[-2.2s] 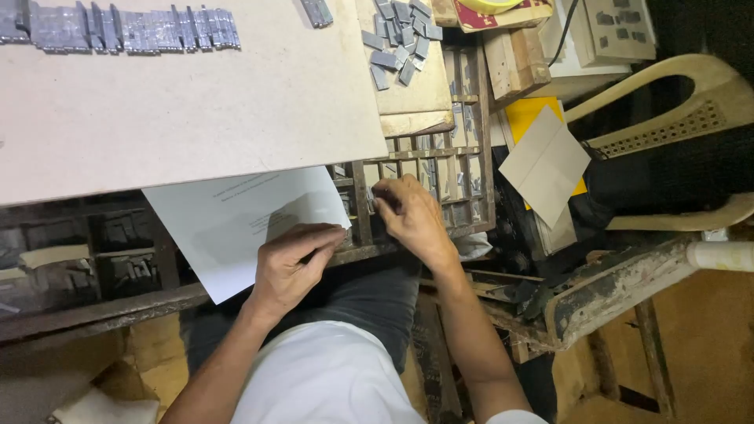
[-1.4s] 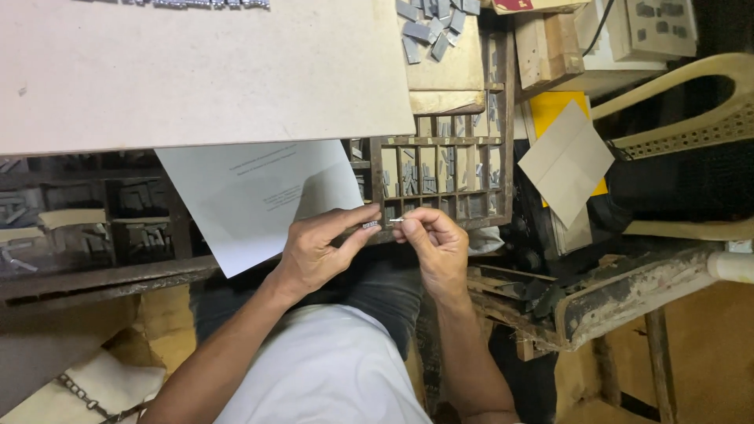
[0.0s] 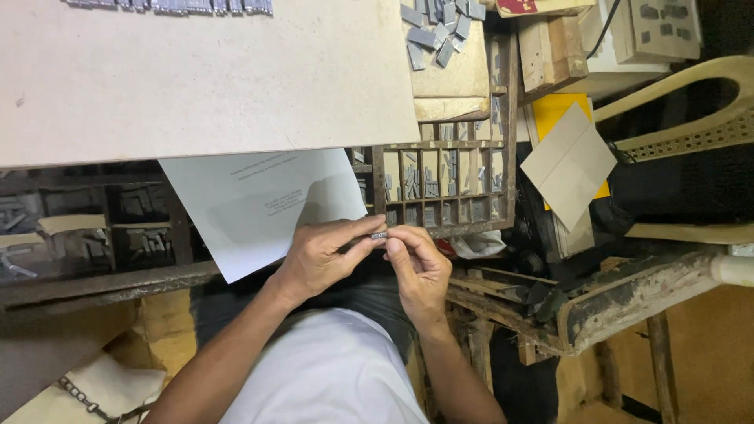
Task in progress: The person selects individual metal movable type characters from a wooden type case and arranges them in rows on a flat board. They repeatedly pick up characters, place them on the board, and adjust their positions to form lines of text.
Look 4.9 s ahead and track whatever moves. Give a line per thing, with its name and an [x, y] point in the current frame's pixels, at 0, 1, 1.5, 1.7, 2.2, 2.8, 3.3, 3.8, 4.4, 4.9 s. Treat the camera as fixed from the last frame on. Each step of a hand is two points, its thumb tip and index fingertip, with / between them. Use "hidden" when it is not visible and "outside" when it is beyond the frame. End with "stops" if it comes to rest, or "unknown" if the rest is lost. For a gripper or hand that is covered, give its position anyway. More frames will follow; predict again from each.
short row of metal type: [379, 236] [388, 248] [393, 255] [390, 249] [393, 258] [394, 259] [397, 261] hidden hidden [371, 268]
left hand: [375, 238]/[384, 216] [392, 262]/[391, 222] [397, 266]/[397, 221] [394, 257]/[392, 216] [392, 263]/[397, 227] [396, 266]/[400, 229] [397, 266]/[403, 230] [384, 259]/[393, 238] [390, 272]/[390, 231] [327, 263]/[316, 225]
right hand: [390, 239]/[386, 229] [383, 265]/[380, 237] [386, 263]/[390, 236] [409, 265]/[408, 250] [402, 266]/[399, 257] [405, 269]/[401, 260] [406, 271]/[403, 261] [397, 265]/[398, 256] [376, 250]/[367, 246] [392, 254]/[386, 250]

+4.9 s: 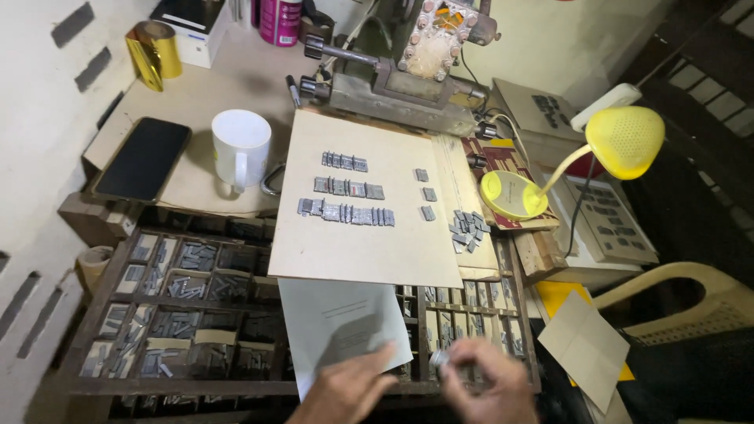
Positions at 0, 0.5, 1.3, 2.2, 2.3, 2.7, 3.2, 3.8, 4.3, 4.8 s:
short row of metal type: [439, 358] [411, 281] [364, 153] stops
flat gray metal spacer: hidden hidden hidden [399, 174] [397, 174] [393, 191] [391, 192] [390, 189] [381, 149] hidden
left hand: [391, 382]/[391, 344] [313, 350]/[320, 338] [321, 355]/[326, 344] [317, 353]/[327, 343] [317, 356]/[328, 343] [322, 356]/[329, 343] stops
right hand: [446, 366]/[441, 363] [386, 177]/[388, 167] [453, 227]/[447, 232] [399, 171]/[395, 176] [393, 171]/[392, 177] [386, 189]/[387, 193] [372, 159]/[371, 161] [389, 196]/[394, 194] [391, 154]/[380, 158] [359, 148]/[370, 151]

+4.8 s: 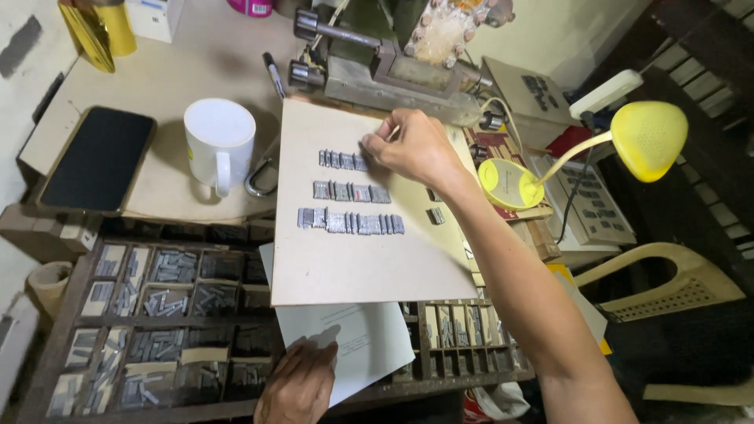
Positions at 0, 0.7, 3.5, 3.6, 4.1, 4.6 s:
left hand: [332, 364]/[334, 348] [266, 197]/[272, 174] [260, 310]/[260, 303] [337, 373]/[316, 327] [277, 347]/[268, 324] [287, 402]/[276, 416]
right hand: [365, 142]/[377, 145] [383, 171]/[382, 176] [557, 267]/[556, 267] [531, 289]/[530, 289] [466, 329]/[463, 325] [464, 328]/[461, 324]

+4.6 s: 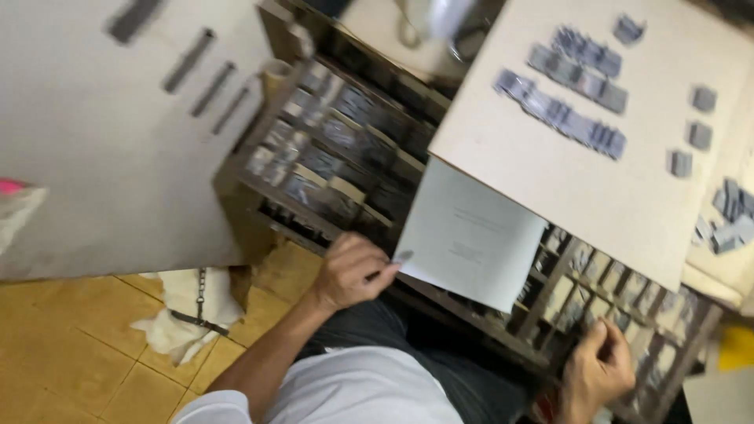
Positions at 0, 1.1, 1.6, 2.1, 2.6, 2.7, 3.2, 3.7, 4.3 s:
left hand: [397, 264]/[384, 268] [312, 193]/[317, 183] [517, 315]/[542, 308] [515, 321]/[543, 311] [479, 286]/[497, 288] [458, 262]/[483, 261] [450, 252]/[475, 254] [456, 262]/[475, 260] [475, 266]/[492, 268]
right hand: [604, 326]/[603, 320] [607, 327]/[603, 317] [540, 335]/[545, 320] [531, 328]/[527, 319] [526, 298]/[522, 291] [580, 275]/[576, 265] [648, 233]/[650, 237] [659, 252]/[665, 255] [587, 300]/[591, 296]

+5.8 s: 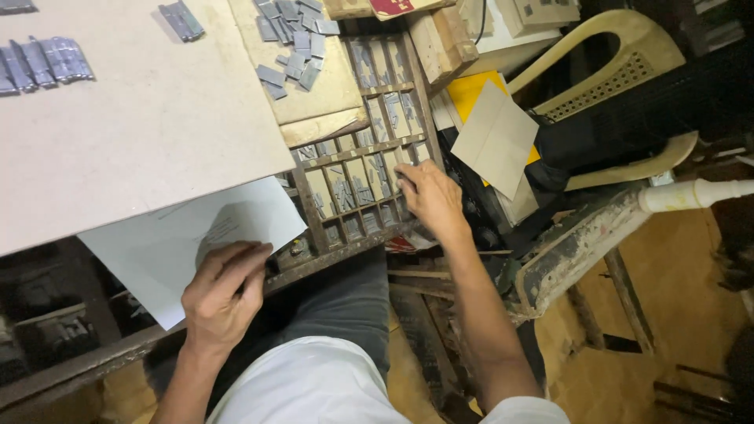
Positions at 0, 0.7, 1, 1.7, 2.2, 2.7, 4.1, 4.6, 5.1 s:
small bunch of metal type: hidden [280, 271] [283, 271] [288, 273] [295, 275] [298, 278] [298, 264] [311, 274] [308, 275]
left hand: [255, 257]/[266, 250] [273, 273]/[260, 251] [276, 276]/[263, 254] [281, 278]/[269, 255] [284, 281]/[279, 261] [283, 284]/[280, 267] [303, 270]/[297, 246] [317, 285]/[307, 253] [313, 285]/[303, 252]
right hand: [400, 183]/[398, 168] [310, 260]/[313, 249] [308, 260]/[308, 249] [304, 270]/[304, 252] [307, 271]/[303, 259] [319, 272]/[316, 264] [297, 292]/[295, 260] [308, 287]/[307, 257] [304, 287]/[296, 267]

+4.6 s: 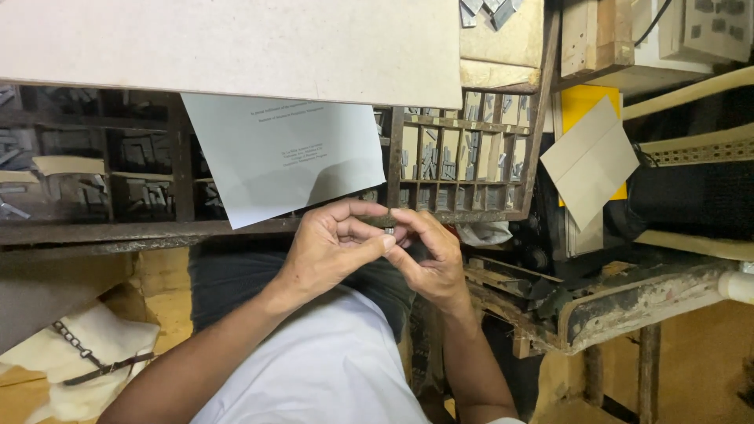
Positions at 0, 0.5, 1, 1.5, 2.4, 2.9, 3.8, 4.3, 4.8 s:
white printed paper sheet: [284, 155] [284, 155] [284, 155] [239, 130] [271, 151] stops
left hand: [394, 244]/[390, 209] [389, 242]/[385, 207] [326, 239]/[324, 210] [285, 269]/[293, 262] [230, 272]/[239, 262] [263, 278]/[273, 269] [302, 274]/[312, 263] [305, 270]/[313, 255] [302, 269]/[311, 255]
right hand: [381, 242]/[392, 213] [379, 241]/[379, 219] [394, 221]/[397, 200] [248, 214]/[244, 208] [40, 196]/[63, 198] [105, 207]/[41, 189] [381, 206]/[381, 202] [389, 205]/[386, 199] [388, 204]/[385, 197]

